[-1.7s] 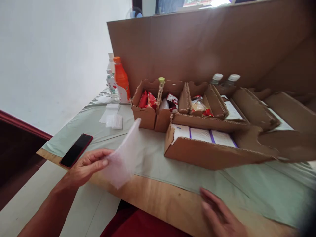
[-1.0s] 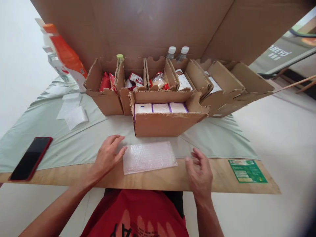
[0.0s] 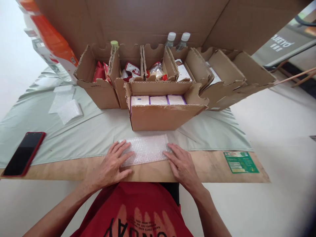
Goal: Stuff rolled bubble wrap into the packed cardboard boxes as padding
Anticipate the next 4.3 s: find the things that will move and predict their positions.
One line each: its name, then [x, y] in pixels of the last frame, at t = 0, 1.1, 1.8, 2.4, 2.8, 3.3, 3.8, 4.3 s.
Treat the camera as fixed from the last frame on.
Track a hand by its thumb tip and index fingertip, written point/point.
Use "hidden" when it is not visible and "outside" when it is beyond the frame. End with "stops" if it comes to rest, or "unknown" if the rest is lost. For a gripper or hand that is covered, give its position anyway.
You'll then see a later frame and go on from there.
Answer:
large bubble wrap sheet: [146, 149] [151, 156] [152, 156] [150, 161] [152, 158] [150, 153] [150, 155] [152, 159]
left hand: [129, 166]/[134, 154] [128, 143]/[124, 131] [139, 155]/[142, 143] [124, 180]/[137, 172] [128, 154]/[131, 151] [133, 155]/[138, 152] [127, 145]/[128, 139] [126, 149]/[125, 138]
right hand: [173, 158]/[164, 153] [181, 135]/[179, 131] [173, 156]/[172, 144] [180, 184]/[170, 182] [176, 160]/[176, 152] [159, 163]/[153, 157] [174, 156]/[175, 147] [170, 157]/[174, 144]

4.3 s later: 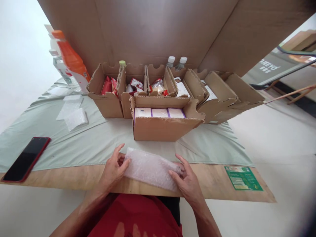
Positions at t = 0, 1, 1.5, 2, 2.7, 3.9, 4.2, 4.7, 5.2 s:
large bubble wrap sheet: [152, 169] [167, 110] [166, 113] stops
cardboard box with white and purple packs: [161, 121] [161, 121] [161, 121] [161, 121] [161, 121] [161, 121] [161, 121] [185, 130] [185, 136]
small bubble wrap pieces: [73, 116] [73, 116] [73, 116] [73, 116] [78, 111] [66, 105] [58, 112] stops
left hand: [127, 158]/[126, 147] [142, 103]/[142, 108] [139, 113]/[139, 115] [151, 100]/[154, 101] [92, 116]/[83, 108] [63, 113]/[63, 111] [88, 124]/[84, 111] [160, 148]/[145, 123] [148, 156]/[130, 124]
right hand: [170, 169]/[174, 155] [189, 103]/[187, 106] [187, 107]/[188, 106] [194, 102]/[186, 106] [187, 140]/[189, 130] unknown

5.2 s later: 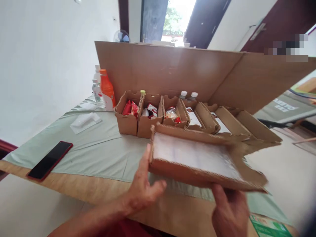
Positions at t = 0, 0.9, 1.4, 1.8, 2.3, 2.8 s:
cardboard box with white and purple packs: [197, 163] [85, 148] [105, 117] [111, 113] [106, 113] [106, 113]
left hand: [161, 177]/[146, 144] [98, 173]/[68, 165] [111, 137]/[92, 129] [118, 134]/[105, 127] [119, 137]/[114, 132] [120, 146]/[121, 143]
right hand: [209, 177]/[211, 169] [107, 134]/[112, 125] [113, 148]/[110, 143] [117, 151]/[110, 144] [117, 154]/[114, 149] [112, 169]/[115, 159]

